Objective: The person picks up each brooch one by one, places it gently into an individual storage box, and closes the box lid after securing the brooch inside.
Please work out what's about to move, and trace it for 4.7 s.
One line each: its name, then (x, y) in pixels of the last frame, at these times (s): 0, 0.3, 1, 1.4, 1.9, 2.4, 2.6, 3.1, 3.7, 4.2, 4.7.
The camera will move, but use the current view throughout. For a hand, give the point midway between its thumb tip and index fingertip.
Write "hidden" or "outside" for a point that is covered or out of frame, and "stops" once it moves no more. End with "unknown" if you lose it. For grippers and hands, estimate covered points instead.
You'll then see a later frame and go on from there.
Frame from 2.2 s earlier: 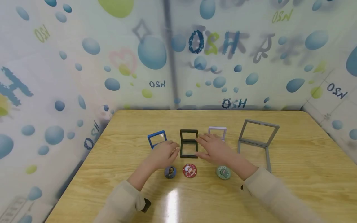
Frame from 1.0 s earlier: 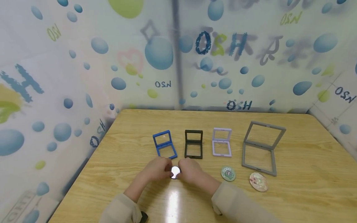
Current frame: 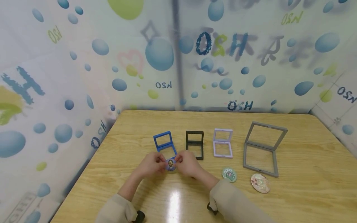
blue round brooch: (171, 164) (169, 156) (167, 152) stops
blue hinged storage box: (165, 146) (165, 146) (165, 146) (165, 146) (165, 146) (165, 146) (165, 146) (165, 146) (165, 148) (166, 152) (166, 153)
left hand: (164, 164) (161, 157) (160, 153) (160, 154) (160, 154) (159, 154) (159, 154) (153, 147) (156, 139) (158, 144) (160, 153)
right hand: (172, 164) (170, 155) (168, 152) (168, 152) (168, 152) (168, 153) (168, 153) (173, 157) (174, 162) stops

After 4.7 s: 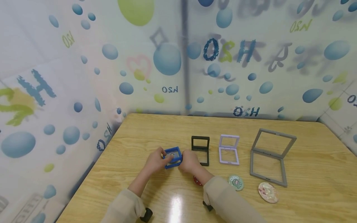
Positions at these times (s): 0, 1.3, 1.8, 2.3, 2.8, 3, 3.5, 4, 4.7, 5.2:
red round brooch: (198, 180) (198, 180) (198, 180) (198, 180) (201, 178) (201, 179) (201, 179) (200, 171) (199, 154) (200, 155)
left hand: (166, 157) (167, 156) (167, 156) (182, 168) (193, 178) (193, 179) (193, 179) (192, 170) (191, 152) (193, 154)
right hand: (178, 166) (179, 165) (180, 166) (196, 166) (203, 178) (202, 178) (202, 178) (202, 172) (200, 157) (201, 157)

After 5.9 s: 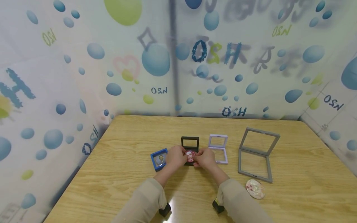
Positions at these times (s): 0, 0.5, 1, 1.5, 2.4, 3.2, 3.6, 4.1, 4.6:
left hand: (183, 155) (183, 156) (183, 157) (181, 151) (185, 145) (184, 150) (183, 154) (185, 157) (184, 158)

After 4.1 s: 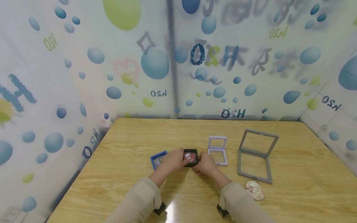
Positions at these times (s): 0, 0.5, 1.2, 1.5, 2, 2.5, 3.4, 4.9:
green round brooch: hidden hidden (223, 183) (223, 183) (225, 182) (224, 183) (218, 157) (219, 157)
left hand: (184, 159) (184, 160) (184, 157) (195, 166) (217, 185) (216, 186) (209, 156) (209, 158)
right hand: (192, 166) (192, 166) (196, 167) (208, 168) (226, 181) (225, 182) (218, 159) (219, 159)

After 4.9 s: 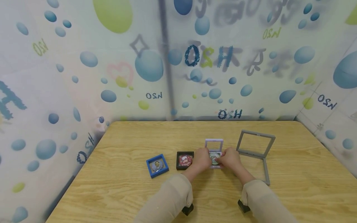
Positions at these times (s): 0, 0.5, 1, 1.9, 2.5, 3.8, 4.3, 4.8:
left hand: (205, 160) (205, 159) (204, 146) (209, 151) (208, 160) (223, 175) (238, 190) (239, 191)
right hand: (216, 161) (215, 161) (217, 161) (216, 165) (217, 167) (230, 171) (254, 193) (253, 193)

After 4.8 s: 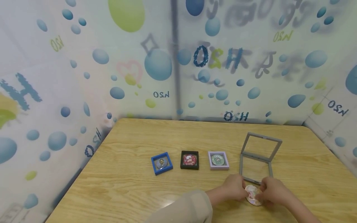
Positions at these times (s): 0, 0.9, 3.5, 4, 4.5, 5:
cream and pink round brooch: (254, 195) (255, 176) (255, 170) stops
large gray hinged storage box: (258, 159) (258, 159) (258, 159) (258, 160) (258, 161) (258, 170)
left hand: (242, 193) (244, 174) (242, 160) (246, 141) (249, 143) (248, 161)
right hand: (257, 196) (258, 177) (262, 172) (264, 180) stops

